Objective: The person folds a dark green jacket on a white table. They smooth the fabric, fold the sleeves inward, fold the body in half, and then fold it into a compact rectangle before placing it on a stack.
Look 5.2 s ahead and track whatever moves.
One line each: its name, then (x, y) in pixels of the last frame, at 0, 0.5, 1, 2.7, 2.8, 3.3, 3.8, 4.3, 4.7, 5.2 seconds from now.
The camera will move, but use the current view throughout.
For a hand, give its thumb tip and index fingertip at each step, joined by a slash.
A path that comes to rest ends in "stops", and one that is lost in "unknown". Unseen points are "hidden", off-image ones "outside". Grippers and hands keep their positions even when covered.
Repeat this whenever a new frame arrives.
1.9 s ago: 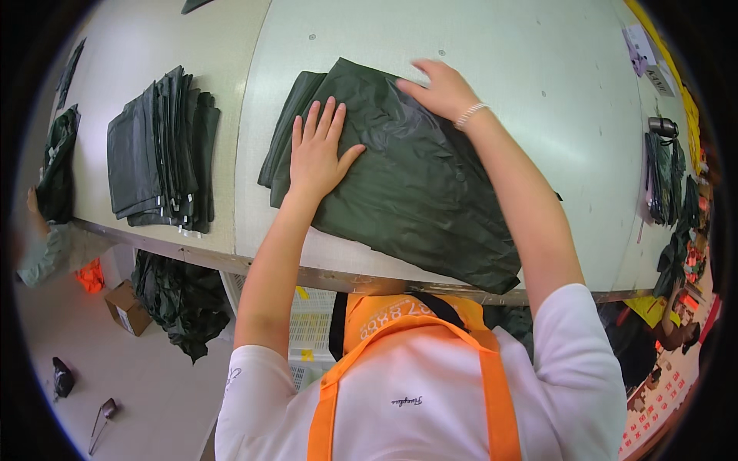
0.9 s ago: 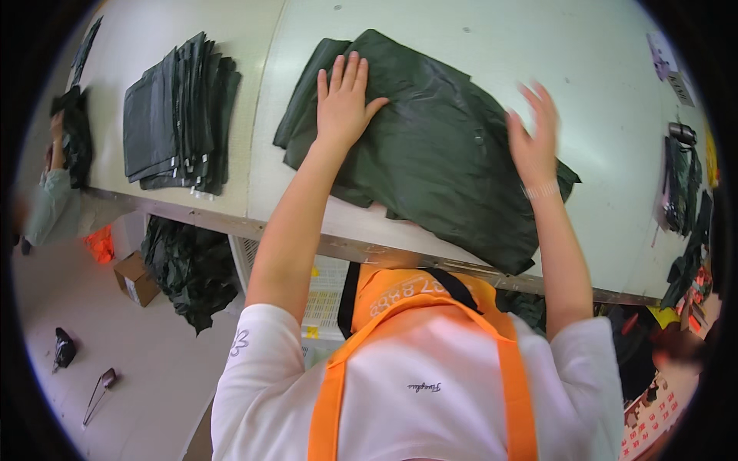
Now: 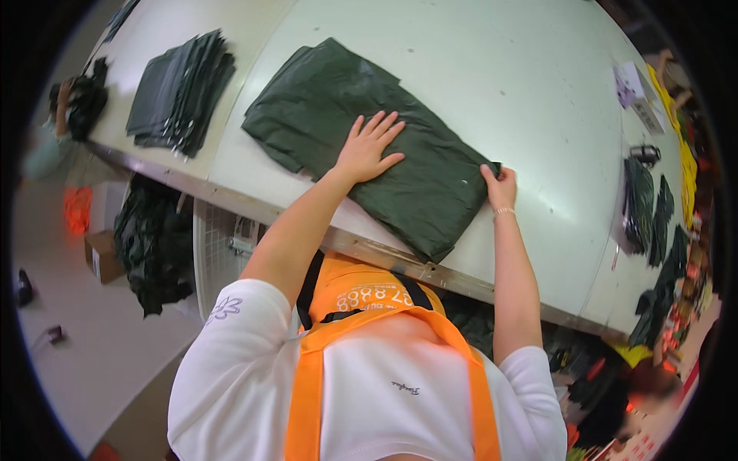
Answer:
dark green jacket: (371, 144) (388, 155) (376, 157) (394, 176) (394, 176) (391, 177) (391, 176) (392, 192) (389, 195) (391, 169)
left hand: (400, 157)/(401, 124) (414, 159)/(419, 137) (363, 146)/(385, 142) (343, 131)/(331, 135) (343, 131)/(332, 135) (319, 154)/(299, 147) (341, 175)/(343, 178) (346, 201)/(331, 181) (351, 224)/(328, 206) (362, 205)/(343, 191)
right hand: (486, 167)/(497, 172) (480, 199)/(487, 181) (365, 85)/(385, 93) (448, 149)/(465, 163) (446, 149)/(463, 163) (449, 166)/(476, 166) (424, 208)/(453, 180) (421, 202)/(462, 187) (419, 216)/(448, 196) (406, 199)/(433, 160)

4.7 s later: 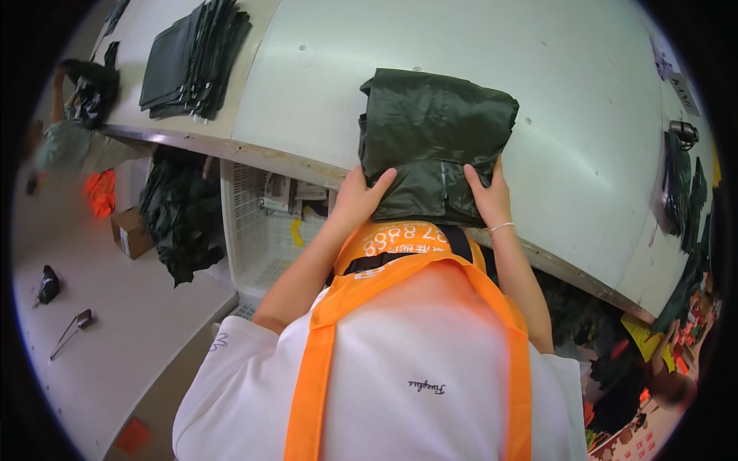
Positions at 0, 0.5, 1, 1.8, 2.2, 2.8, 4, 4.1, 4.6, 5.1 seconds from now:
dark green jacket: (434, 144) (435, 115) (405, 71) (438, 80) (565, 185) (416, 167) (461, 155) (450, 163) (462, 164) (485, 164)
dark green zip pouch: hidden hidden hidden (235, 29) (430, 88) (437, 69) (404, 79) (405, 82) (521, 71) (527, 95)
left hand: (393, 174)/(365, 155) (404, 155)/(382, 139) (420, 161)/(424, 133) (272, 53)/(266, 44) (437, 131)/(436, 119) (426, 119)/(424, 117) (489, 104)/(476, 88) (492, 125)/(486, 114) (476, 128)/(478, 123) (437, 134)/(457, 95)
right hand: (466, 168)/(495, 148) (453, 148)/(482, 107) (390, 115)/(412, 70) (441, 128)/(447, 80) (554, 199)/(559, 187) (449, 212)/(443, 159) (455, 167)/(465, 137) (451, 166)/(460, 143) (487, 126)/(501, 114) (528, 121)/(550, 111)

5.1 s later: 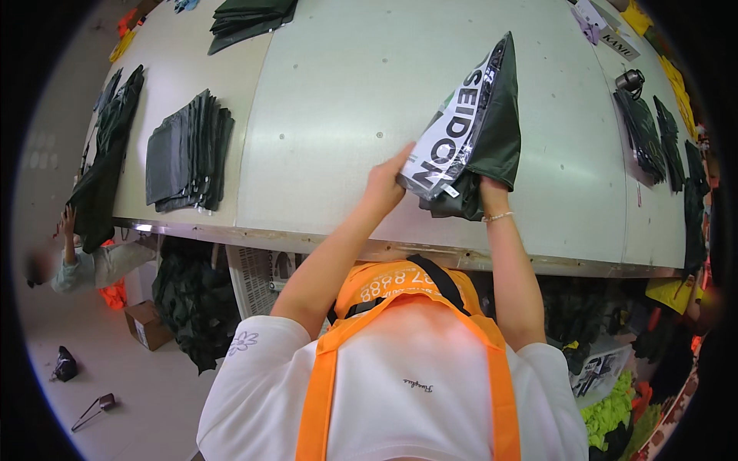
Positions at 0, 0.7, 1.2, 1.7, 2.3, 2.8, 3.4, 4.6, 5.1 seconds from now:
dark green jacket: (455, 199) (407, 181) (411, 182) (397, 187) (400, 189) (436, 183) (456, 181) (484, 174) (485, 202)
dark green zip pouch: (470, 127) (417, 128) (426, 127) (414, 129) (418, 134) (412, 132) (415, 131) (440, 135) (440, 156)
left hand: (407, 186)/(414, 148) (417, 201)/(420, 190) (415, 204)/(423, 198) (416, 204)/(426, 198) (414, 208)/(425, 201) (411, 196)/(423, 194) (430, 197)/(459, 164) (449, 174)/(480, 159) (466, 210)/(483, 197)
right hand: (480, 148)/(496, 132) (441, 165)/(435, 147) (428, 140)/(431, 136) (388, 130)/(392, 118) (402, 132)/(404, 120) (380, 199)/(388, 192) (437, 197)/(430, 195) (468, 201)/(474, 202) (480, 231)/(487, 223)

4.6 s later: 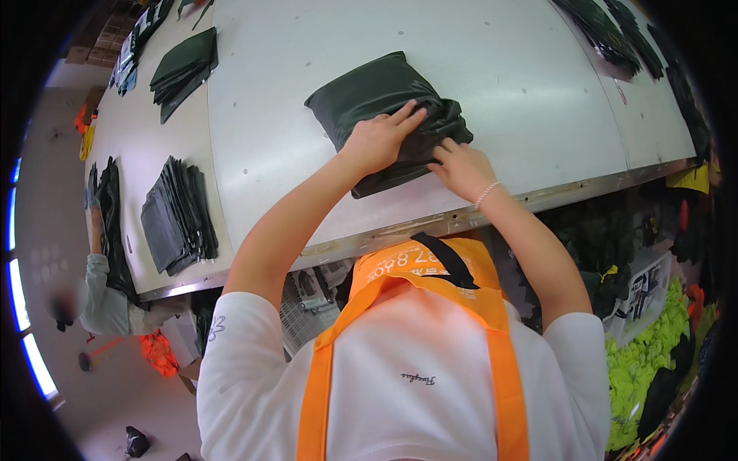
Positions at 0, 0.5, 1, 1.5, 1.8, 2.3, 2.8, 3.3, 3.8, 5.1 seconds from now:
dark green jacket: (438, 129) (456, 156) (435, 124) hidden hidden hidden hidden hidden hidden hidden
dark green zip pouch: (378, 109) (390, 129) (386, 133) (412, 142) (417, 142) (418, 150) (409, 192) (418, 190) (406, 187) (406, 160)
left hand: (402, 143)/(426, 116) (439, 171)/(452, 152) (437, 148)/(444, 124) (477, 153)/(482, 132) (479, 190)/(479, 153) (475, 181)/(474, 147) (475, 200)/(458, 167) (433, 151)/(426, 128) (441, 152)/(425, 135) (459, 165)/(443, 145)
right hand: (434, 162)/(441, 160) (458, 187)/(462, 176) (427, 215)/(428, 214) (487, 174)/(485, 172) (488, 179)/(487, 177) (496, 186)/(496, 183) (489, 198)/(486, 196) (477, 182)/(481, 149) (434, 138)/(427, 134) (474, 175)/(476, 175)

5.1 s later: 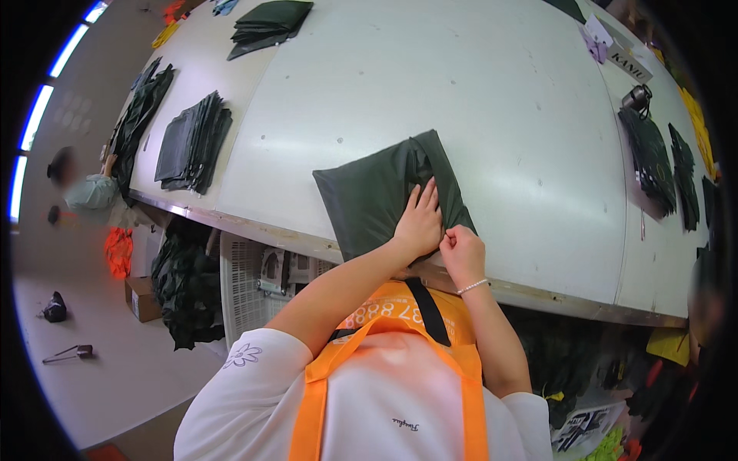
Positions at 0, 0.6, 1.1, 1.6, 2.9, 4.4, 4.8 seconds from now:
dark green zip pouch: (392, 196) (383, 243) (381, 224) (389, 202) (382, 210) (280, 230) hidden
left hand: (439, 224)/(434, 199) (422, 237)/(433, 218) (425, 225)/(428, 197) (410, 178)/(410, 171) (434, 153)/(425, 154) (279, 257)/(269, 276) (362, 220)/(362, 220)
right hand: (447, 238)/(448, 238) (447, 250)/(455, 226) (428, 202)/(429, 201) (424, 171)/(423, 168) (435, 284)/(435, 280) (331, 245)/(331, 228) (481, 280)/(484, 282)

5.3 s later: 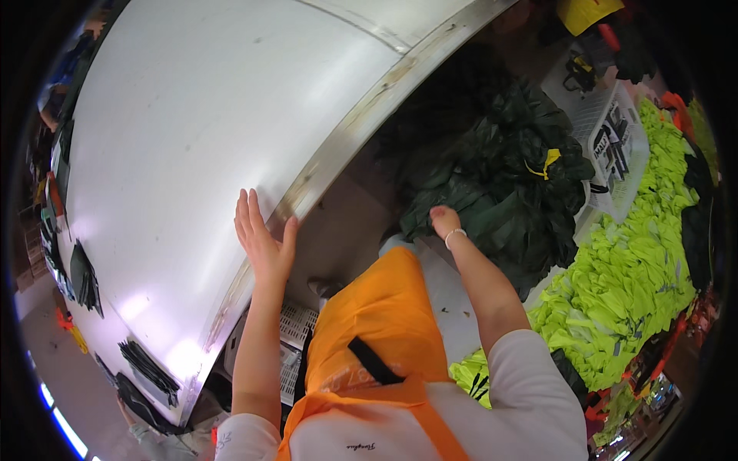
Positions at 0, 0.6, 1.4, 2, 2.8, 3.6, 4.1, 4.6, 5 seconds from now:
dark green hooded jacket: hidden (483, 163) (622, 219) hidden (222, 400) (284, 457) outside outside (200, 426)
left hand: (290, 219)/(254, 190) (315, 212)/(284, 177) (325, 212)/(290, 181) (231, 183)/(197, 120) (202, 404)/(197, 359) (273, 409)/(274, 393) outside unknown
right hand: (431, 211)/(431, 213) (482, 168)/(479, 157) (665, 269)/(665, 261) unknown

